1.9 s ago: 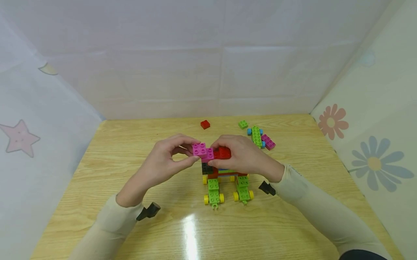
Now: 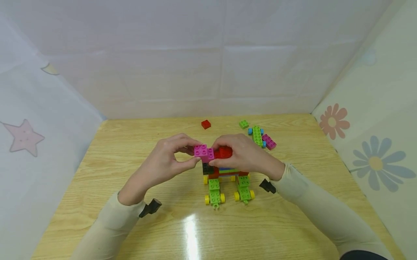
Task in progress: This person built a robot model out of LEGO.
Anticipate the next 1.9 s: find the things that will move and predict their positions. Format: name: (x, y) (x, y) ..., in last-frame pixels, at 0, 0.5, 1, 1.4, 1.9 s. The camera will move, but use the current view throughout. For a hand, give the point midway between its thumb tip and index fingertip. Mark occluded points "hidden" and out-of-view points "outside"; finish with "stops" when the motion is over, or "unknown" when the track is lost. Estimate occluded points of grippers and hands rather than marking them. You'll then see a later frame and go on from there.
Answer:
left hand: (196, 154) (196, 154) (201, 154) (210, 152) (222, 152)
right hand: (206, 160) (206, 160) (218, 155) (232, 154) (238, 156)

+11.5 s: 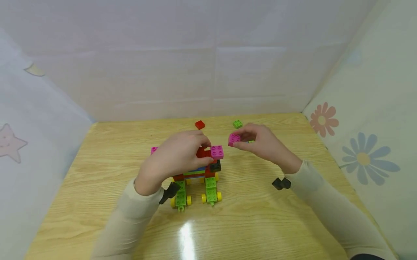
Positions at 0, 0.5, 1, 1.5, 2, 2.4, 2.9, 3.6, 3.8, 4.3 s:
pink square LEGO brick: (155, 151) (157, 152) (158, 153) (159, 153) (159, 153) (159, 153) (159, 153) (163, 153) (165, 153) (160, 151)
pink square LEGO brick: (235, 139) (228, 142) (226, 143) stops
left hand: (204, 157) (208, 156) (209, 157) (209, 157) (209, 157) (209, 157) (209, 157) (184, 156) (175, 158) (165, 160)
right hand: (227, 140) (221, 143) (219, 145) (218, 148) (218, 149) stops

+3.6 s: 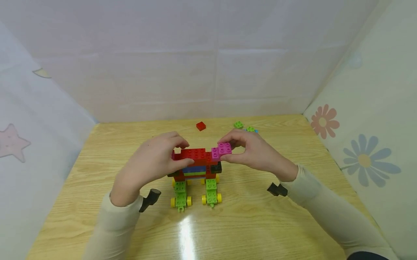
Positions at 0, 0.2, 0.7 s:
left hand: (184, 157) (175, 158) (166, 160)

